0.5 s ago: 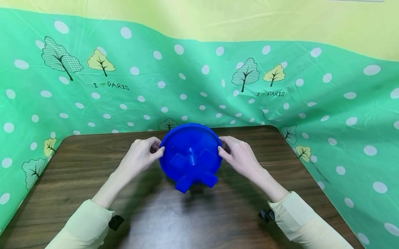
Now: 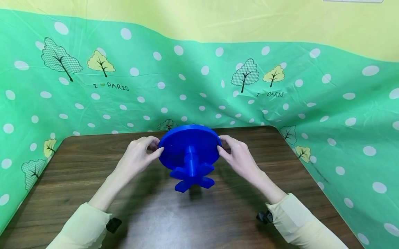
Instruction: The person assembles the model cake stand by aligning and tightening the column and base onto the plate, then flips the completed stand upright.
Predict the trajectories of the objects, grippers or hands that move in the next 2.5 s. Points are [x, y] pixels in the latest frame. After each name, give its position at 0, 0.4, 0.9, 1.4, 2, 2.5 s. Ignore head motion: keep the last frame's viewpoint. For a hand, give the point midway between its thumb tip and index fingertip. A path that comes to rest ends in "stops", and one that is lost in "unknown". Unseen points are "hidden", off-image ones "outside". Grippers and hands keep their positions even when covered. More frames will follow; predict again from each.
blue plastic cake stand: [190, 154] [189, 153] [188, 154] [188, 156] [188, 159] [189, 163]
left hand: [167, 149] [164, 151] [163, 154] [163, 159] [164, 162] [165, 167]
right hand: [222, 144] [222, 147] [224, 149] [222, 153] [223, 160] [224, 162]

